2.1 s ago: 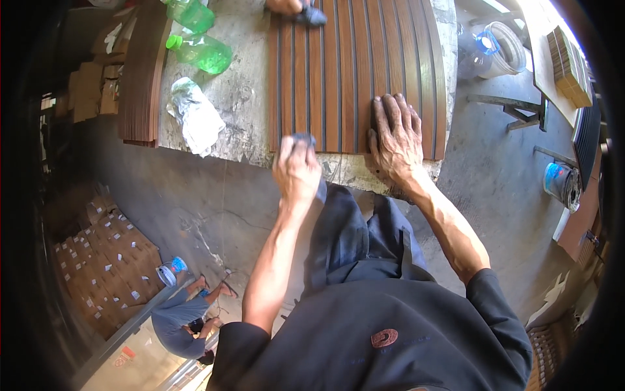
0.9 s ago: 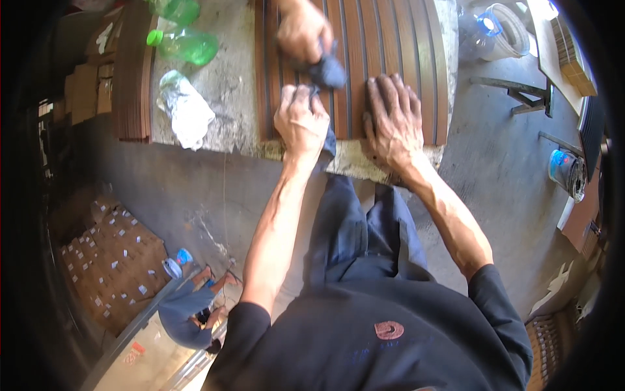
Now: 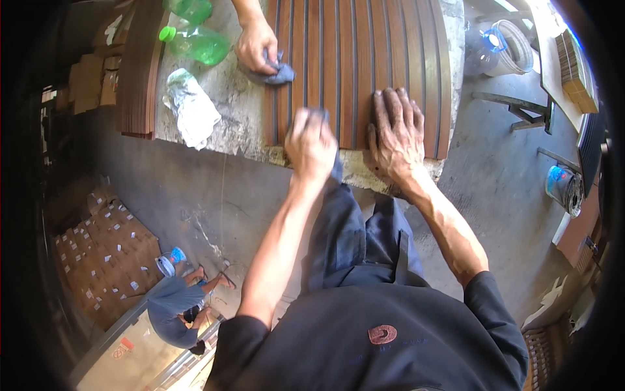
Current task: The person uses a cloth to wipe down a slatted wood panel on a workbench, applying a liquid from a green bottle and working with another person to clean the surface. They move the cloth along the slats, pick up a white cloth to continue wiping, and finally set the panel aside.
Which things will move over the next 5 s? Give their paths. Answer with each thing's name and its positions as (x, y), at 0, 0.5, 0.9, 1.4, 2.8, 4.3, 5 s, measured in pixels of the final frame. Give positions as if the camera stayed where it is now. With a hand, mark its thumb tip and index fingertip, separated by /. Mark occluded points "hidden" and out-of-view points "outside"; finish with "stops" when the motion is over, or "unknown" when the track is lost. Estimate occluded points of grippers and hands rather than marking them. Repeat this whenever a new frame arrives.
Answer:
dark blue rag: (322, 122) (327, 119) (331, 142) (329, 138) (291, 118) (264, 169) (342, 121)
slatted wood panel: (357, 66) (357, 66) (357, 66) (357, 66) (333, 48) (340, 40) (382, 36)
left hand: (320, 126)/(321, 119) (322, 112)/(325, 107) (323, 97)/(323, 91) (327, 141)/(329, 137) (279, 75)/(279, 74) (264, 159)/(264, 150) (341, 109)/(343, 103)
right hand: (373, 128)/(380, 93) (376, 126)/(382, 94) (378, 125)/(381, 94) (384, 124)/(386, 93) (383, 104)/(378, 76) (392, 83)/(390, 59) (418, 122)/(441, 98)

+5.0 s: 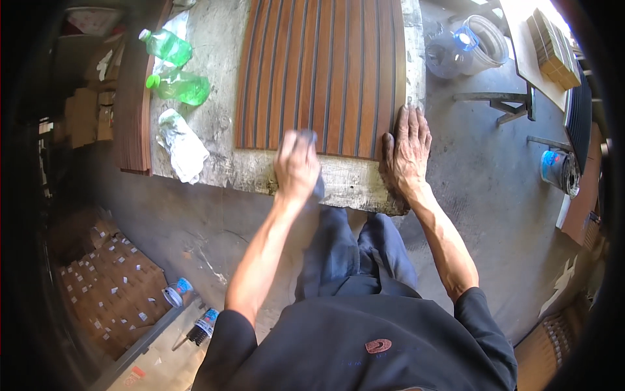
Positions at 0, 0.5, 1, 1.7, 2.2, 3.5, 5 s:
dark blue rag: (311, 147) (314, 154) (314, 189) (340, 174) (340, 171) (369, 88) (368, 193)
slatted wood panel: (324, 68) (324, 68) (324, 68) (324, 68) (324, 68) (324, 68) (298, 67)
left hand: (308, 135)/(310, 129) (308, 127)/(310, 121) (317, 180)/(321, 172) (332, 125)/(335, 118) (343, 169)/(346, 160) (375, 43)/(373, 43) (247, 169)/(234, 148)
right hand: (387, 135)/(405, 106) (387, 138)/(405, 107) (390, 135)/(399, 106) (390, 134)/(398, 106) (392, 135)/(397, 106) (390, 134)/(396, 108) (373, 191)/(395, 168)

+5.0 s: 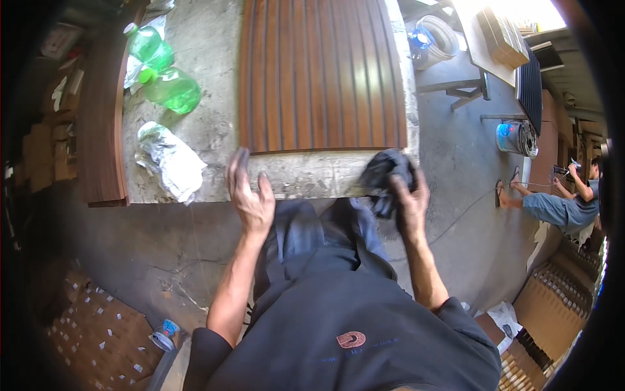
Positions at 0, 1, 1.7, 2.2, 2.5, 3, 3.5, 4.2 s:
dark blue rag: (385, 180) (291, 111) (297, 108) (315, 100) (310, 44) (335, 52) (392, 40) (376, 17)
slatted wood panel: (322, 66) (331, 48) stops
left hand: (266, 172)/(249, 151) (274, 167)/(262, 144) (272, 154)/(250, 134) (268, 156)/(252, 135) stops
right hand: (391, 175)/(402, 155) (281, 131)/(262, 112) (278, 120)/(257, 104) (298, 108)/(280, 87) (299, 43)/(290, 29) (320, 53)/(314, 36) (389, 39)/(392, 26) (374, 12)/(374, 5)

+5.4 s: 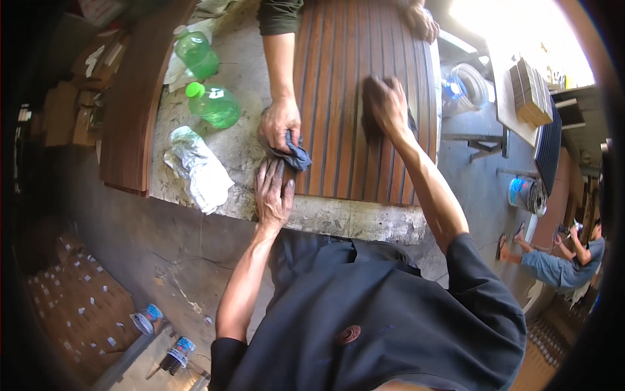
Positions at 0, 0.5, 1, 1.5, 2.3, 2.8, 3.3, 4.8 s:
dark blue rag: (379, 106) (378, 132) (374, 141) (376, 165) (309, 155) (310, 186) (320, 140) (397, 123)
left hand: (293, 182)/(282, 162) (295, 201)/(283, 181) (280, 199)/(277, 180) (277, 200)/(277, 181) (277, 199)/(278, 180) (279, 200)/(279, 180) (281, 200)/(281, 179) (281, 186)/(276, 164)
right hand: (376, 99)/(373, 83) (377, 133)/(371, 113) (373, 141)/(368, 120) (377, 161)/(373, 143) (304, 168)/(301, 156) (308, 172)/(300, 165) (312, 150)/(308, 136) (389, 126)/(396, 116)

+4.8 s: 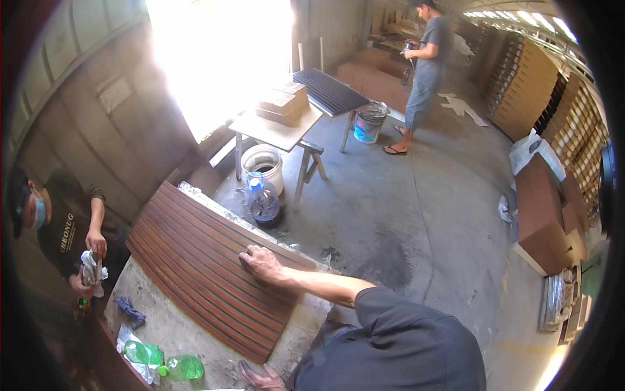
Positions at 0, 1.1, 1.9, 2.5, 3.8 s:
dark blue rag: (250, 262) (253, 238) (232, 375) (237, 365) (237, 365)
left hand: (264, 363)/(246, 359) (261, 329)/(235, 325) outside outside outside
right hand: (249, 271)/(243, 262) (242, 236)/(239, 232) (238, 380)/(215, 372) outside/(211, 386) outside

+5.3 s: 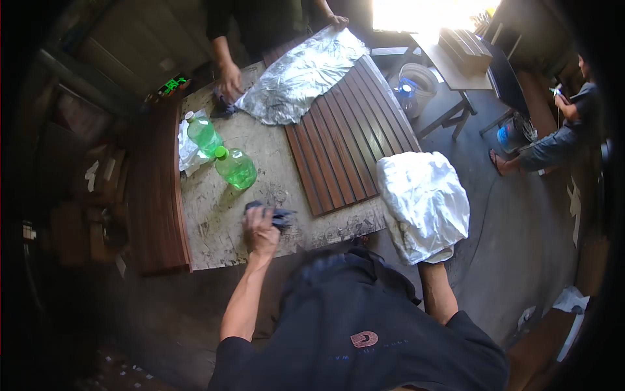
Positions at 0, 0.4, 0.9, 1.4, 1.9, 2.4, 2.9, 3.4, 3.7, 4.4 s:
dark blue rag: (271, 216) (236, 226) stops
white cloth: (423, 205) (384, 171) (356, 151) (369, 107) (393, 158) (346, 106) (328, 155) (311, 142) (309, 138) (303, 141)
left hand: (266, 225)/(268, 209) (304, 202)/(291, 182) (311, 196)/(298, 178) unknown
right hand: (433, 208)/(422, 195) (386, 171)/(393, 150) (354, 150)/(351, 133) (364, 100)/(369, 87) (395, 157)/(393, 137) (337, 104)/(343, 88) (314, 149)/(307, 134) (319, 172)/(317, 139) (299, 149)/(296, 117) (297, 148)/(289, 130)

